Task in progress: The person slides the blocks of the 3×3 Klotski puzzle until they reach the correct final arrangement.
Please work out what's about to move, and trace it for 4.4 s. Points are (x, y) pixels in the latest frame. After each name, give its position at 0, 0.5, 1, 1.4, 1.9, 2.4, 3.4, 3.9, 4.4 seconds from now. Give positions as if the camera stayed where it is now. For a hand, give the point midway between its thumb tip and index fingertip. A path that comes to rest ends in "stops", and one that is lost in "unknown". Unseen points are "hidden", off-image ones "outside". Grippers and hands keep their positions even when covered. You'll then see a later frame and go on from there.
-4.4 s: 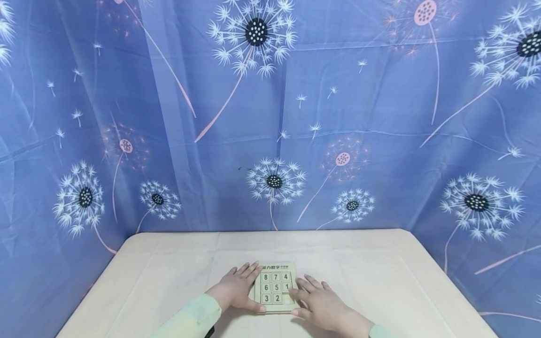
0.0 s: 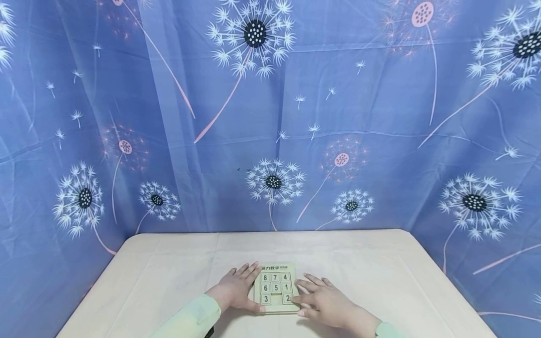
number 3 puzzle tile: (265, 300) (265, 300) (265, 300) (265, 300) (266, 299) (267, 299) (273, 299) stops
right hand: (296, 309) (292, 301) (281, 302) (276, 304) (272, 309) (274, 310) (281, 310) stops

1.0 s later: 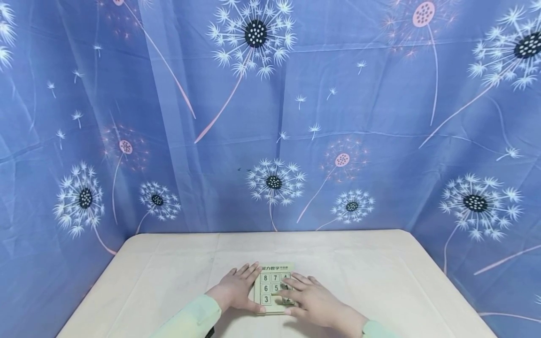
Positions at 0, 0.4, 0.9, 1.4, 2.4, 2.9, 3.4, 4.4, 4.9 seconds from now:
number 3 puzzle tile: (266, 300) (266, 300) (266, 299) (268, 299) (274, 299) stops
right hand: (282, 302) (277, 305) (273, 309) (274, 311) (281, 310) (284, 310) (285, 310) (278, 296) (273, 298)

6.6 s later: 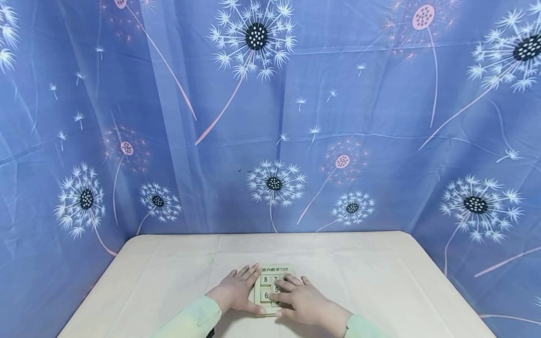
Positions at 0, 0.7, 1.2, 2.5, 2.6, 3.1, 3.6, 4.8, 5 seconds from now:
right hand: (273, 308) (274, 311) (274, 313) (275, 290) (275, 288) (271, 290) (272, 293) (273, 301) (273, 301)

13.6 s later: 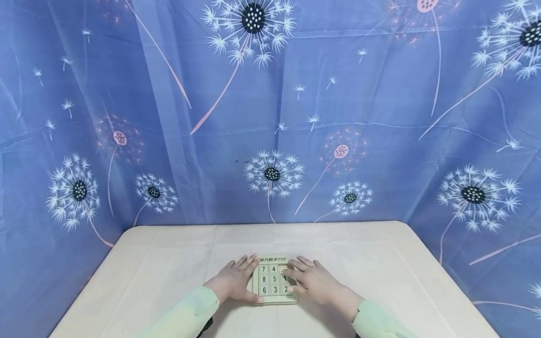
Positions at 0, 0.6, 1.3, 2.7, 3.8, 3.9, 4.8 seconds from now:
right hand: (288, 281) (292, 292) (290, 291) (289, 285) (289, 281) (289, 281) (292, 303)

